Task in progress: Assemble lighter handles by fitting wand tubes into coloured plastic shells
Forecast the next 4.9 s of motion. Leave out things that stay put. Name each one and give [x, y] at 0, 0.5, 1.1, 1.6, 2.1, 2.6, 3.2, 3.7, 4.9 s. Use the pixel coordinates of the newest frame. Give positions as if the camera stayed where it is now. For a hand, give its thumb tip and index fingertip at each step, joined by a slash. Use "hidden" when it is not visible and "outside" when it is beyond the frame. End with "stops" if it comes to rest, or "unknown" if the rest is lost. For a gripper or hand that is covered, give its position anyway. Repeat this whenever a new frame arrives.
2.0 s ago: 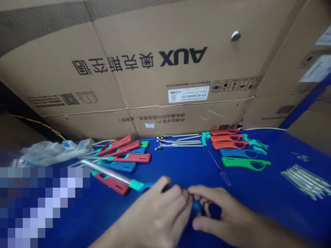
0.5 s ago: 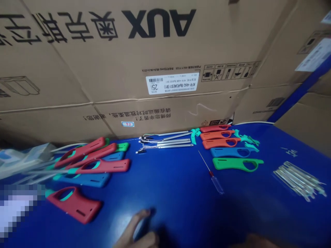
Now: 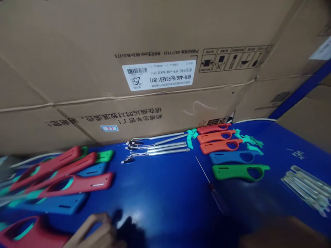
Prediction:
blue lighter shell half: hidden outside outside [274, 247] [301, 197] [199, 235] outside outside outside
metal wand tube with wires: hidden [159, 246] [163, 218] [174, 238] [187, 139] [140, 151] [152, 194] [156, 199] [167, 191]
teal plastic collar: hidden outside [119, 232] [103, 241] [197, 146] hidden hidden hidden hidden
teal plastic trigger: hidden outside outside outside [279, 187] hidden hidden outside outside

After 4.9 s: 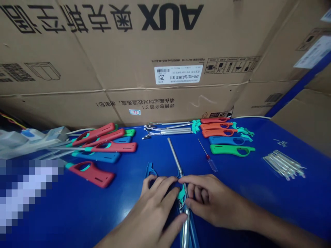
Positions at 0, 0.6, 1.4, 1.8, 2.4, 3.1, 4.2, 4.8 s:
blue lighter shell half: [191, 219] [184, 220] [178, 217] [178, 217] [178, 217] [169, 218] [179, 189] [179, 189]
metal wand tube with wires: [175, 156] [177, 157] [172, 160] [172, 160] [172, 160] [180, 157] [189, 156] [195, 160]
teal plastic trigger: [182, 197] [179, 199] [249, 130] [249, 134] hidden hidden hidden hidden
clear gas tank tube: [186, 231] [178, 228] [175, 231] [171, 234] [168, 235] [166, 219] [173, 198] [178, 203]
left hand: [182, 215]/[185, 191] [176, 207]/[183, 198] [176, 204]/[180, 206] [173, 198]/[176, 200] [170, 200]/[171, 204] [168, 192]/[172, 193] [174, 202]/[181, 197] [177, 208]/[179, 214]
right hand: [187, 201]/[176, 186] [183, 200]/[179, 198] [256, 131]/[257, 132] [253, 135]/[254, 136] [181, 234]/[171, 194] [181, 206]/[178, 195] [188, 198]/[181, 199] [187, 209]/[188, 213]

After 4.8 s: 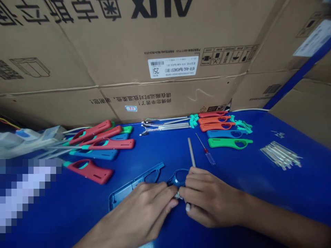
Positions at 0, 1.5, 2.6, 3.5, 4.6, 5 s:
blue lighter shell half: [133, 186] [133, 186] [133, 186] [136, 179] [158, 191] [154, 179]
metal wand tube with wires: [192, 154] [190, 150] [172, 130] stops
clear gas tank tube: [176, 196] [159, 191] [155, 178] [275, 163] hidden hidden
left hand: [175, 200]/[177, 206] [152, 194]/[161, 192] [159, 182]/[162, 169] [162, 189]/[165, 173] [158, 175]/[151, 179] [158, 167]/[153, 172]
right hand: [185, 201]/[186, 204] [194, 146]/[191, 152] [161, 155]/[162, 151] [290, 170]/[287, 165] [201, 178]/[183, 172] [181, 184]/[175, 176]

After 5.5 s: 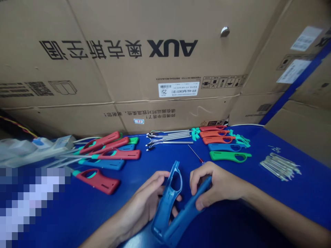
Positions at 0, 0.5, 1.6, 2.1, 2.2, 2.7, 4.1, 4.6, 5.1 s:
blue lighter shell half: [187, 214] [171, 204] [168, 218] [168, 209] [167, 213] [170, 200] [180, 204] [181, 198] [234, 176]
blue lighter shell half: [168, 200] [167, 200] [164, 212] [166, 205] [165, 209] [167, 197] [174, 202] [177, 196] hidden
left hand: [166, 175]/[173, 177] [175, 188]/[182, 182] [173, 187]/[181, 206] [175, 188]/[180, 212] [177, 194]/[181, 206] [181, 219]/[179, 209] [189, 198]/[186, 207] [187, 209]/[187, 203] [187, 204]/[183, 194]
right hand: [200, 213]/[192, 195] [180, 191]/[182, 172] [181, 201]/[186, 194] [183, 191]/[183, 176] [183, 192]/[185, 178] [186, 205]/[183, 184] [182, 193]/[185, 175] [182, 202]/[185, 182] [243, 161]/[246, 166]

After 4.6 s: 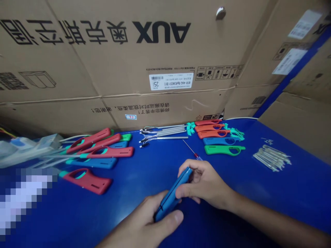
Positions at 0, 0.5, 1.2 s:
blue lighter shell half: [174, 194] [228, 170] [225, 162]
left hand: [180, 207]/[180, 200] [180, 201]/[177, 190] [166, 195]/[172, 194]
right hand: [174, 200]/[178, 179] [237, 155]/[240, 160] [232, 165]/[229, 161]

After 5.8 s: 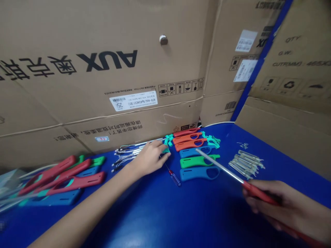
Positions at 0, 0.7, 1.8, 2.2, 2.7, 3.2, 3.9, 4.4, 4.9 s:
red lighter shell half: [277, 210] [175, 247] outside outside outside outside outside outside outside
metal wand tube with wires: [220, 166] [114, 209] [122, 182] [132, 178] [138, 182] [147, 185] [142, 182] [146, 176] [140, 178]
teal plastic trigger: hidden hidden hidden [122, 235] [122, 228] [139, 240] [149, 214] [155, 199] [155, 199]
left hand: [169, 152]/[167, 151] [125, 220]/[134, 216] [133, 229]/[128, 244] [127, 218]/[122, 233] [127, 212]/[124, 226] [134, 229]/[130, 243] [129, 212]/[126, 228] [127, 213]/[124, 226] [123, 208]/[126, 195]
right hand: [242, 197]/[245, 206] [144, 240]/[163, 234] outside/[131, 246] [135, 222]/[147, 226] [149, 205]/[158, 209] [137, 222]/[147, 221] [141, 225]/[155, 225] [151, 237]/[153, 238] [128, 247]/[140, 234]

